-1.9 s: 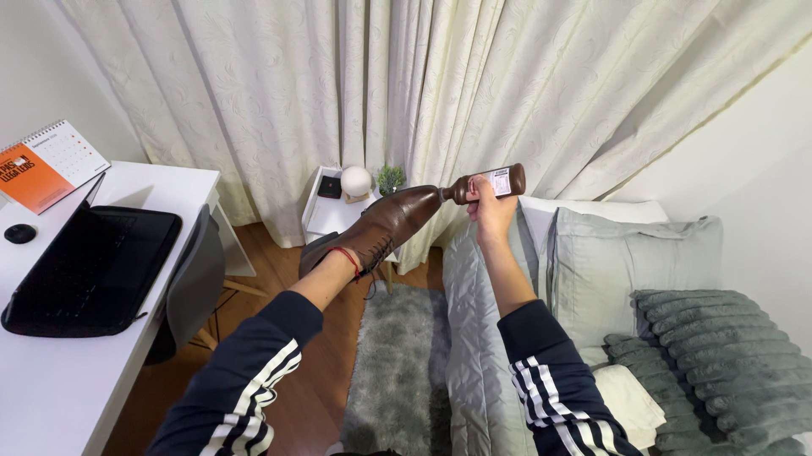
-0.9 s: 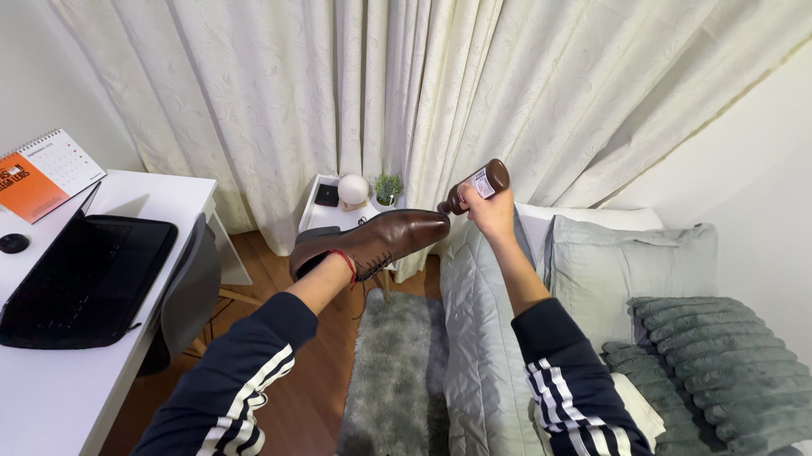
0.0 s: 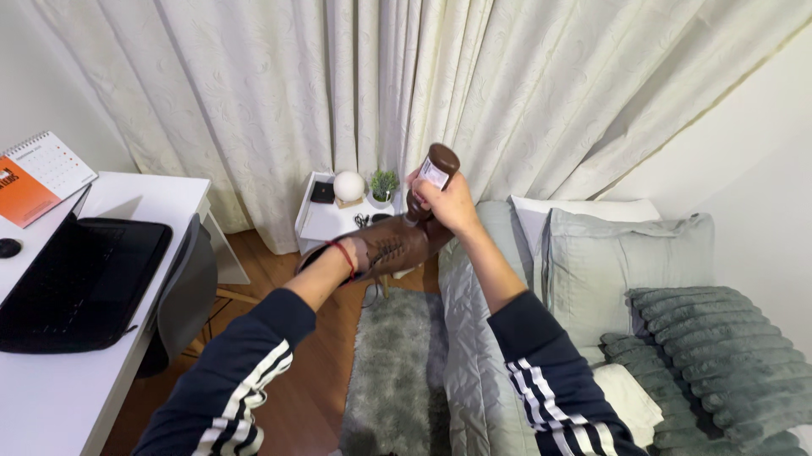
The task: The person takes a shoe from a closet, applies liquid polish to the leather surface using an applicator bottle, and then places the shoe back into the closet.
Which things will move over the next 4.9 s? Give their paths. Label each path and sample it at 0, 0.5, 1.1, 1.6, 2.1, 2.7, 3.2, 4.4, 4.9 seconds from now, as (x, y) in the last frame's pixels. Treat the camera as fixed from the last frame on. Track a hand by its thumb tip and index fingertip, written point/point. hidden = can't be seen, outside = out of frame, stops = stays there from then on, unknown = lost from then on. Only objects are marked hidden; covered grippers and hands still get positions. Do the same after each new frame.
brown leather dress shoe: (384, 246) (387, 254) (392, 182) (368, 193) (367, 194) (361, 208) (360, 199) (376, 175) (379, 181)
brown shoe polish applicator bottle: (433, 179) (413, 195) (464, 131) (487, 162) (458, 175) (445, 181) (460, 167) (490, 169) (485, 163)
left hand: (416, 244)/(439, 241) (407, 251)/(434, 245) (417, 200)/(426, 188) (396, 202)/(400, 191) (398, 199)/(400, 188) (397, 195)/(394, 171) (405, 175)/(411, 168) (449, 155)/(454, 156) (445, 156)/(455, 163)
right hand: (419, 184)/(413, 182) (399, 201)/(398, 202) (464, 120)/(463, 125) (496, 148)/(484, 152) (447, 169)/(451, 158) (424, 175)/(432, 161) (462, 153)/(451, 158) (488, 158)/(479, 161) (478, 154)/(470, 155)

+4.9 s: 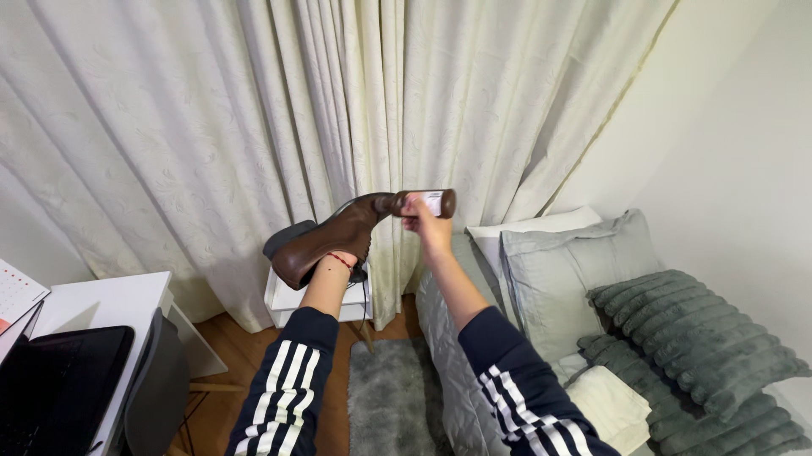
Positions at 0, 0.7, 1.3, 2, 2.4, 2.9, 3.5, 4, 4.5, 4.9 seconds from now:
brown leather dress shoe: (330, 238) (334, 244) (337, 248) (339, 248) (339, 252) (369, 280) (370, 247) (375, 244) (372, 254) (370, 241)
brown shoe polish applicator bottle: (422, 204) (406, 222) (414, 214) (419, 230) (405, 249) (405, 246) (421, 247) (439, 233) (423, 233) (414, 254)
left hand: (384, 205)/(396, 209) (374, 208)/(386, 210) (368, 224)/(382, 221) (379, 216)/(393, 210) (382, 228)/(394, 216) (389, 258)/(396, 256) (358, 243)/(368, 239) (363, 242)/(371, 238) (363, 247)/(374, 242) (355, 239)/(367, 232)
right hand: (414, 197)/(408, 199) (395, 216)/(393, 216) (400, 212)/(396, 215) (404, 226)/(400, 226) (397, 241)/(396, 236) (393, 243)/(395, 238) (409, 243)/(412, 240) (423, 230)/(428, 221) (409, 230)/(415, 221) (400, 256)/(403, 248)

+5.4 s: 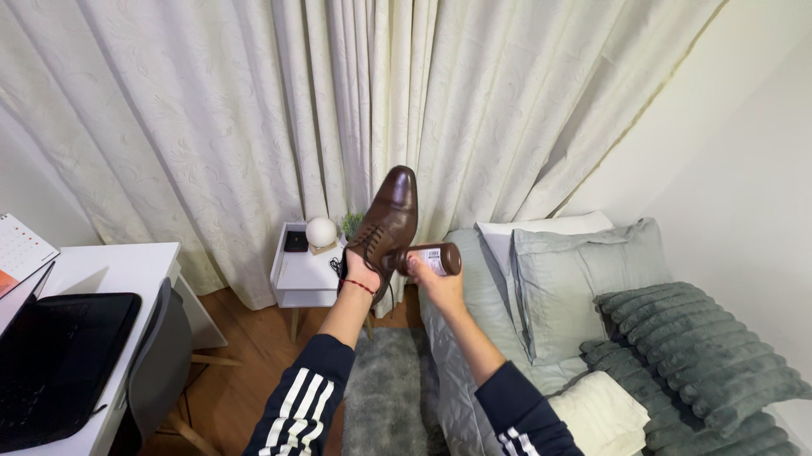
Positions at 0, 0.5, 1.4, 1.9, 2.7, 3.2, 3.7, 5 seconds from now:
brown leather dress shoe: (384, 229) (386, 229) (384, 235) (385, 243) (370, 262) (360, 261) (357, 267) (366, 263)
brown shoe polish applicator bottle: (429, 260) (436, 241) (443, 215) (431, 227) (449, 222) (422, 239) (399, 256) (417, 253)
left hand: (365, 231)/(379, 222) (367, 228)/(383, 220) (366, 237)/(379, 229) (372, 243)/(386, 237) (399, 260)/(402, 251) (393, 261)/(397, 253) (404, 274)/(410, 267) (403, 267)/(415, 261)
right hand: (415, 254)/(418, 246) (418, 241)/(422, 232) (424, 217)/(432, 204) (418, 223)/(425, 213) (432, 222)/(442, 211) (417, 235)/(417, 230) (385, 255)/(388, 246) (401, 250)/(403, 244)

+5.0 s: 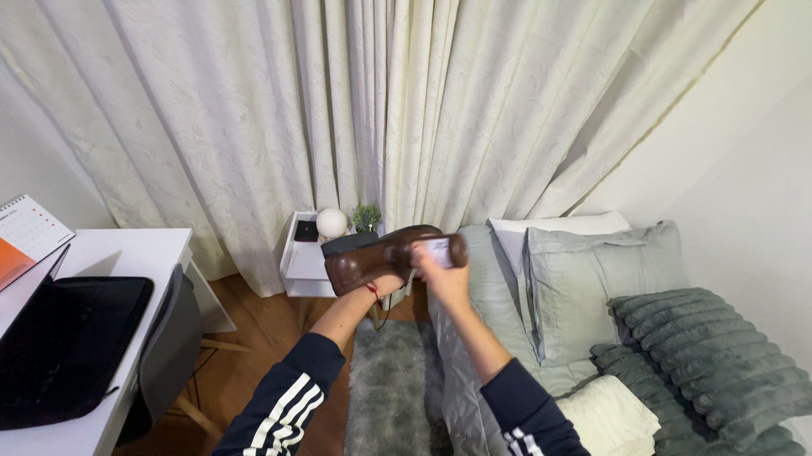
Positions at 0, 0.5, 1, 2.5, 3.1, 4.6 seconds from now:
brown leather dress shoe: (377, 258) (375, 261) (372, 264) (259, 281) outside hidden
brown shoe polish applicator bottle: (431, 252) (429, 253) (454, 243) (332, 272) (247, 399) hidden
left hand: (414, 264)/(426, 258) (401, 265)/(396, 256) (399, 264)/(402, 245) (235, 285)/(249, 275) outside unknown
right hand: (415, 248)/(417, 242) (411, 253)/(414, 245) (442, 238)/(444, 237) (331, 263)/(322, 265) (242, 401)/(242, 407) unknown

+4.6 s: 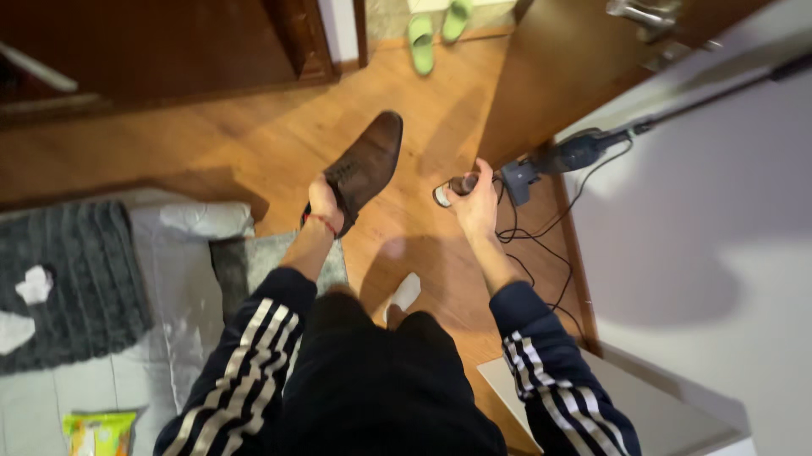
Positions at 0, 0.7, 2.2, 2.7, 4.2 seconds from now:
brown leather dress shoe: (359, 171) (373, 78) outside (387, 40) outside
brown shoe polish applicator bottle: (455, 190) (459, 64) outside outside outside
left hand: (327, 173)/(349, 161) (338, 79)/(362, 75) outside (376, 30)/(379, 39) outside
right hand: (443, 192)/(478, 160) (451, 83)/(481, 55) outside (452, 2)/outside outside

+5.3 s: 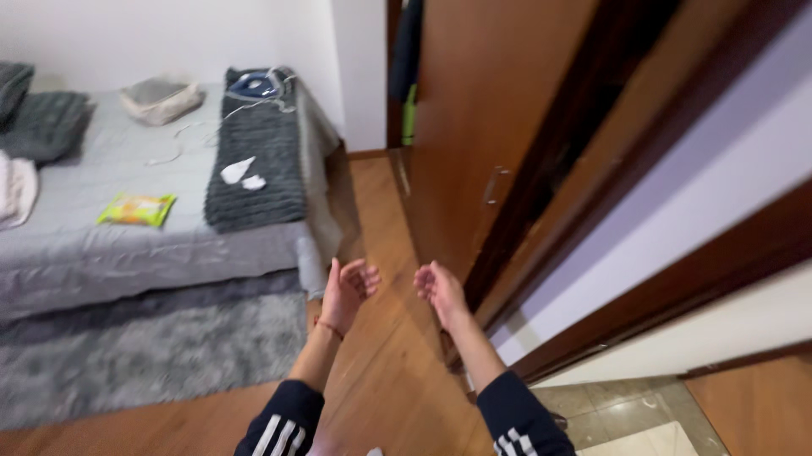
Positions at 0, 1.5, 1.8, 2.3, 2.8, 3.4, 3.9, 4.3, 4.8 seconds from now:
left hand: (334, 263)/(363, 264) (241, 194)/(269, 191) (233, 170)/(261, 172) (255, 155)/(278, 162) (291, 114)/(312, 120) (311, 94)/(328, 100) (311, 100)/(326, 103) (328, 101)/(341, 106) (343, 124)/(353, 130)
right hand: (436, 265)/(423, 272) (336, 170)/(327, 176) (327, 165)/(318, 170) (340, 162)/(333, 166) (368, 109)/(361, 113) (374, 85)/(370, 93) (368, 105)/(366, 113) (373, 107)/(371, 114) (379, 139)/(376, 143)

